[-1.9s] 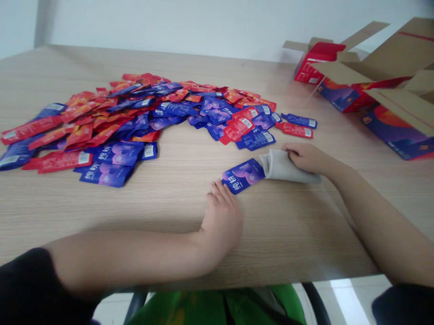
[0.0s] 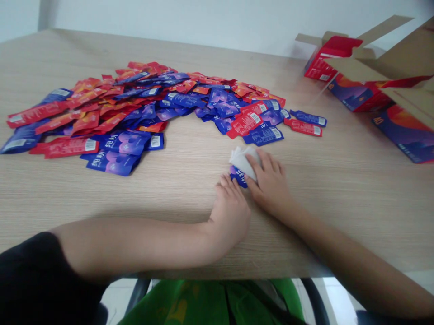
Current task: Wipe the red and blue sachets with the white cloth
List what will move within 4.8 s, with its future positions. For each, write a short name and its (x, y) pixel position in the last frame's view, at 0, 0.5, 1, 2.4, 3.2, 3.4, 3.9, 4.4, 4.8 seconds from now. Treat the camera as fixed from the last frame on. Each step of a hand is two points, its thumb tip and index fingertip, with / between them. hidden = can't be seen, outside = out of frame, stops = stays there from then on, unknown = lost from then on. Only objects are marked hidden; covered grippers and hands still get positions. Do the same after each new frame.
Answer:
white cloth: (245, 162) (237, 170) (240, 167) (257, 155) (240, 168) (257, 158) (256, 156) (250, 158) (256, 155)
blue sachet: (240, 176) (253, 164) (252, 166) (247, 170) (251, 167) (247, 172) (246, 170) (243, 172) (245, 170)
right hand: (247, 176)/(247, 157) (245, 181)/(240, 161) (249, 179)/(242, 160) (255, 171)/(252, 152) (250, 182)/(242, 164) (254, 173)/(251, 155) (258, 170)/(255, 152) (251, 177)/(246, 157) (256, 174)/(253, 153)

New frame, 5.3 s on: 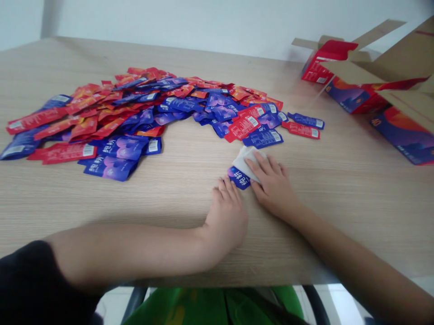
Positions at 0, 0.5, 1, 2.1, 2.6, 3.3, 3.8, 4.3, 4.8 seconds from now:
white cloth: (249, 162) (269, 155) (278, 151) (250, 163) (262, 158) (238, 170) (239, 168) (253, 158) (259, 154)
blue sachet: (241, 176) (251, 169) (248, 161) (246, 174) (251, 172) (260, 166) (258, 164) (247, 174) (249, 171)
left hand: (237, 208)/(233, 183) (246, 188)/(233, 178) (241, 171)/(237, 157) (240, 193)/(239, 177) (240, 197)/(241, 180) (240, 207)/(239, 187) (240, 207)/(238, 187) (242, 208)/(240, 185) (242, 208)/(239, 183)
right hand: (254, 180)/(246, 161) (272, 167)/(269, 150) (283, 163)/(276, 147) (256, 177)/(252, 158) (258, 174)/(260, 154) (247, 183)/(242, 163) (248, 185)/(241, 164) (256, 176)/(252, 156) (257, 172)/(257, 152)

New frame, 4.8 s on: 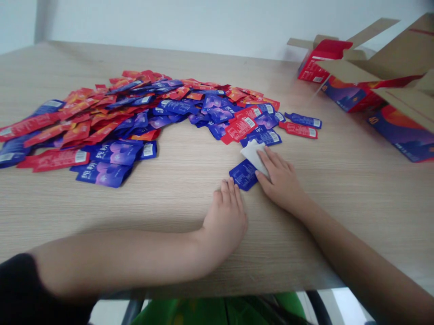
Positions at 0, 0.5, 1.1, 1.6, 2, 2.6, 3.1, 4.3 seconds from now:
white cloth: (256, 156) (253, 156) (232, 172) (234, 170) (254, 170) (257, 162) (249, 165) (267, 158)
blue sachet: (246, 173) (245, 174) (254, 168) (255, 165) (245, 181) (247, 177) (240, 180) (251, 175)
right hand: (255, 175)/(254, 154) (256, 172)/(253, 153) (245, 190)/(234, 170) (243, 186)/(234, 166) (256, 186)/(252, 165) (255, 181)/(251, 160) (249, 185)/(245, 165) (263, 175)/(262, 155)

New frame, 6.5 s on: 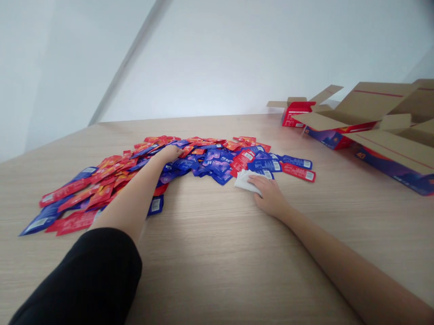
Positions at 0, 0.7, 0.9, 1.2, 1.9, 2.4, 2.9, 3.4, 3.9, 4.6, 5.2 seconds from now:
white cloth: (250, 181) (255, 179) (260, 178) stops
red sachet: hidden (241, 166) (265, 229) (259, 228) (248, 227) (257, 228) (254, 227) (255, 224) (260, 230) (254, 222) (273, 237)
right hand: (258, 193)/(247, 182) (262, 190)/(253, 178) (265, 189)/(258, 177) stops

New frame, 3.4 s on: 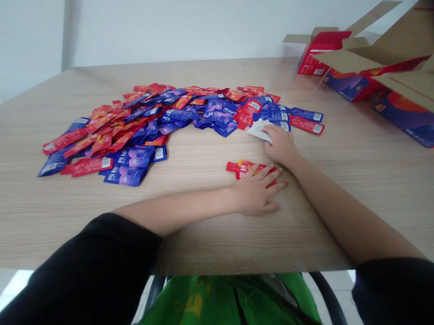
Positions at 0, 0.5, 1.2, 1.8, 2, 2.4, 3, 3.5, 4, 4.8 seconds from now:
white cloth: (261, 130) (261, 130) (260, 130) (260, 130) (260, 130) (260, 130) (259, 129) (266, 123) (252, 152) (236, 160)
red sachet: (252, 172) (256, 176) (252, 168) (267, 182) (268, 184) (266, 182) (272, 188) (244, 168) (239, 166) (248, 161)
left hand: (283, 205)/(288, 182) (267, 186)/(268, 163) (298, 191)/(286, 182) (261, 164)/(261, 150) (268, 160)/(264, 150) (277, 170)/(268, 149) (273, 175)/(271, 164) (240, 188)/(233, 175) (235, 192)/(234, 173) (237, 194)/(235, 177)
right hand: (267, 142)/(260, 130) (267, 142)/(261, 131) (267, 142)/(261, 131) (267, 142)/(260, 130) (267, 142)/(260, 131) (266, 141)/(261, 131) (267, 141)/(261, 130) (278, 137)/(272, 118) (254, 167)/(247, 151) (244, 174)/(235, 158)

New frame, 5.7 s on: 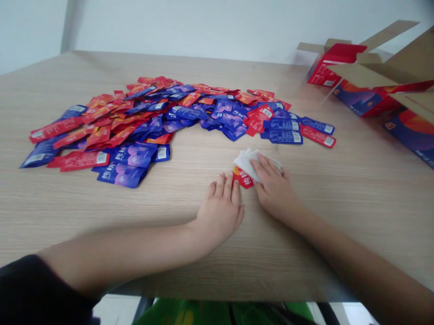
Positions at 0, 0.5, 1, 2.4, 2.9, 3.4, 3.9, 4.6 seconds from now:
white cloth: (252, 163) (269, 156) (260, 159) (257, 160) (241, 168) (233, 172) (242, 166) (253, 160)
red sachet: (245, 177) (251, 172) (248, 174) (247, 177) (255, 168) (256, 167) (243, 179) (244, 176)
right hand: (256, 182)/(248, 163) (263, 175)/(261, 156) (261, 177)/(258, 158) (256, 177)/(248, 162) (249, 182)/(240, 165) (244, 188)/(234, 169) (251, 181)/(241, 164) (256, 176)/(250, 159)

